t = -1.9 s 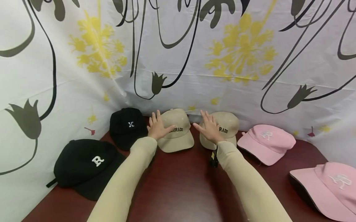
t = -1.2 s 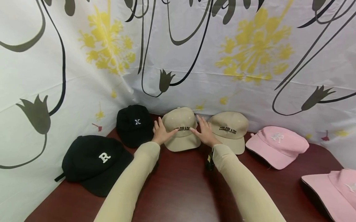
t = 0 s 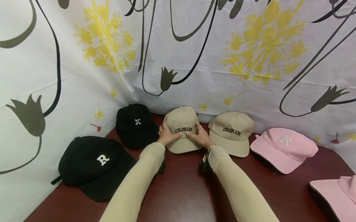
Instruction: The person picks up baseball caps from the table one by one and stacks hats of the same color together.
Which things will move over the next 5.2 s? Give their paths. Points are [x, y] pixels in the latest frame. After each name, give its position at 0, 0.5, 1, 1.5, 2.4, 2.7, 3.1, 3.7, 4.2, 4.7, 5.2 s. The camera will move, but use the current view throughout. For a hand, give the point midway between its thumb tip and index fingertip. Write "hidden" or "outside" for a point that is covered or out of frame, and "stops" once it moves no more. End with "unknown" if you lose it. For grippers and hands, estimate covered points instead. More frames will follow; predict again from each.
beige Colorado baseball cap: [182, 128] [183, 128] [183, 127] [186, 125] [197, 132] [205, 138] [215, 148] [222, 169] [221, 184] [220, 195] [219, 196]
left hand: [176, 126] [176, 126] [176, 125] [178, 122] [188, 127] [196, 131] [205, 140] [209, 157] [207, 170] [206, 181] [207, 184]
right hand: [195, 127] [196, 126] [194, 127] [198, 124] [212, 131] [222, 137] [233, 147] [241, 169] [243, 184] [242, 196] [243, 197]

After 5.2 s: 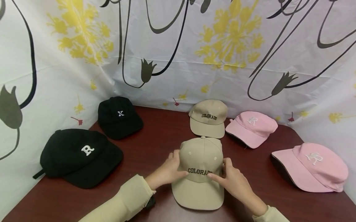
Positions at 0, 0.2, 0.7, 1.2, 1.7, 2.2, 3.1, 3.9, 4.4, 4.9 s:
beige Colorado baseball cap: [209, 117] [209, 117] [209, 117] [209, 117] [209, 117] [209, 117] [210, 114] [209, 114] [208, 110] [207, 109]
left hand: [187, 162] [188, 162] [186, 161] [186, 140] [191, 128] [195, 123] [195, 119] [200, 121] [199, 119] [199, 116]
right hand: [218, 170] [218, 170] [219, 167] [235, 137] [226, 119] [220, 118] [227, 119] [217, 123] [217, 122] [216, 119]

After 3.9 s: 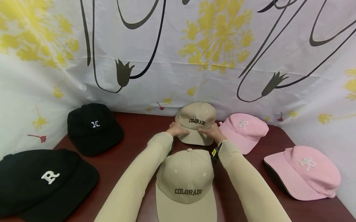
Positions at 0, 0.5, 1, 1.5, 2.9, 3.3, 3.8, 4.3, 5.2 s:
beige Colorado baseball cap: [196, 123] [195, 122] [195, 121] [197, 117] [207, 106] [209, 108] [213, 118] [208, 142] [199, 189]
left hand: [188, 124] [186, 124] [186, 121] [189, 116] [194, 105] [195, 106] [197, 114] [190, 130] [182, 168]
right hand: [206, 128] [205, 127] [205, 124] [209, 120] [221, 109] [222, 110] [226, 116] [221, 132] [217, 168]

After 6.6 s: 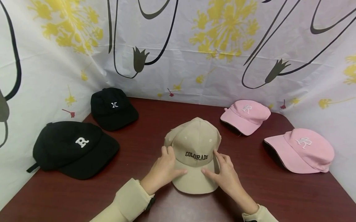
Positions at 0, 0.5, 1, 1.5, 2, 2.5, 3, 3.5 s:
left hand: [183, 163] [182, 165] [181, 164] [178, 149] [213, 137] [245, 141] [271, 141] [284, 138]
right hand: [211, 158] [211, 160] [211, 161] [223, 154] [239, 148] [265, 149] [294, 155] [311, 163]

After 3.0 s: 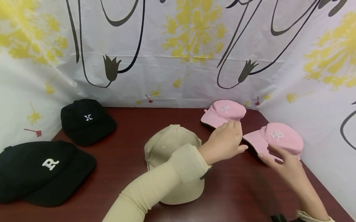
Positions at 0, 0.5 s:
left hand: [245, 140] [257, 135]
right hand: [267, 150] [283, 155]

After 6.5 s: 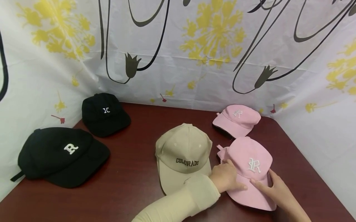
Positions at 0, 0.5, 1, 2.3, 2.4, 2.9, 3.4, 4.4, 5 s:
left hand: [240, 174] [242, 177] [247, 158] [256, 116] [254, 115] [242, 111] [231, 118] [225, 121] [224, 118]
right hand: [261, 173] [265, 171] [282, 160] [263, 119] [261, 116] [256, 111] [250, 118] [245, 124] [244, 124]

